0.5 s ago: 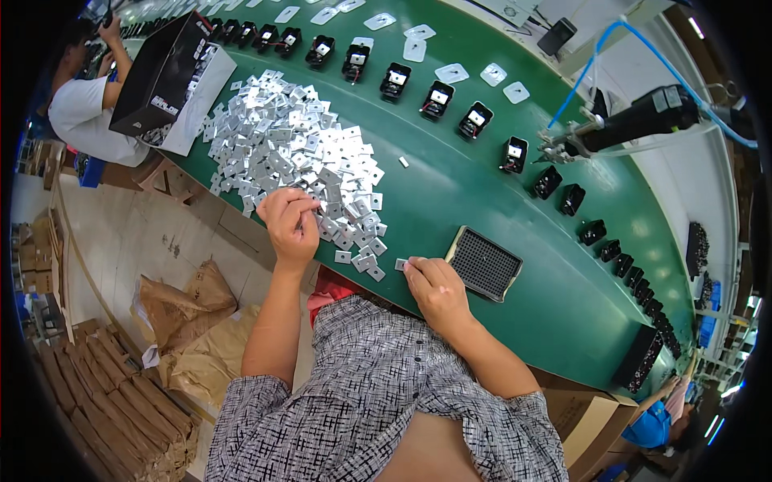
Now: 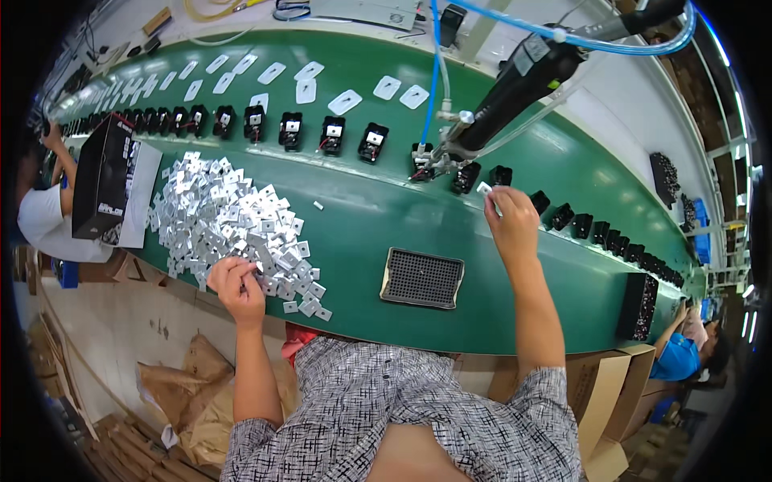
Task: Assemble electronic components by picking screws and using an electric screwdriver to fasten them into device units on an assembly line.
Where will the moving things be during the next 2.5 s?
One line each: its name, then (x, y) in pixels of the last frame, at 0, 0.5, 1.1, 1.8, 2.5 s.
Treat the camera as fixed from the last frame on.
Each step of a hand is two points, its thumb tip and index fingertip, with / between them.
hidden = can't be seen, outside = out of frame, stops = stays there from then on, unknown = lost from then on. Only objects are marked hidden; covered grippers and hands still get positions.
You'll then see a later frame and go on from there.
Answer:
small square metal plate: (484, 189) (473, 182) (461, 174) hidden hidden
small bunch of metal plates: (251, 272) (251, 274) (249, 276) (247, 274) (447, 215)
left hand: (248, 274)/(256, 269) (250, 272)/(257, 267) (249, 273)/(255, 268) (249, 269)/(255, 261) (453, 216)/(453, 197)
right hand: (489, 202)/(491, 196) (472, 179)/(473, 179) (447, 187)/(456, 177) (430, 185)/(433, 182) (442, 228)/(446, 221)

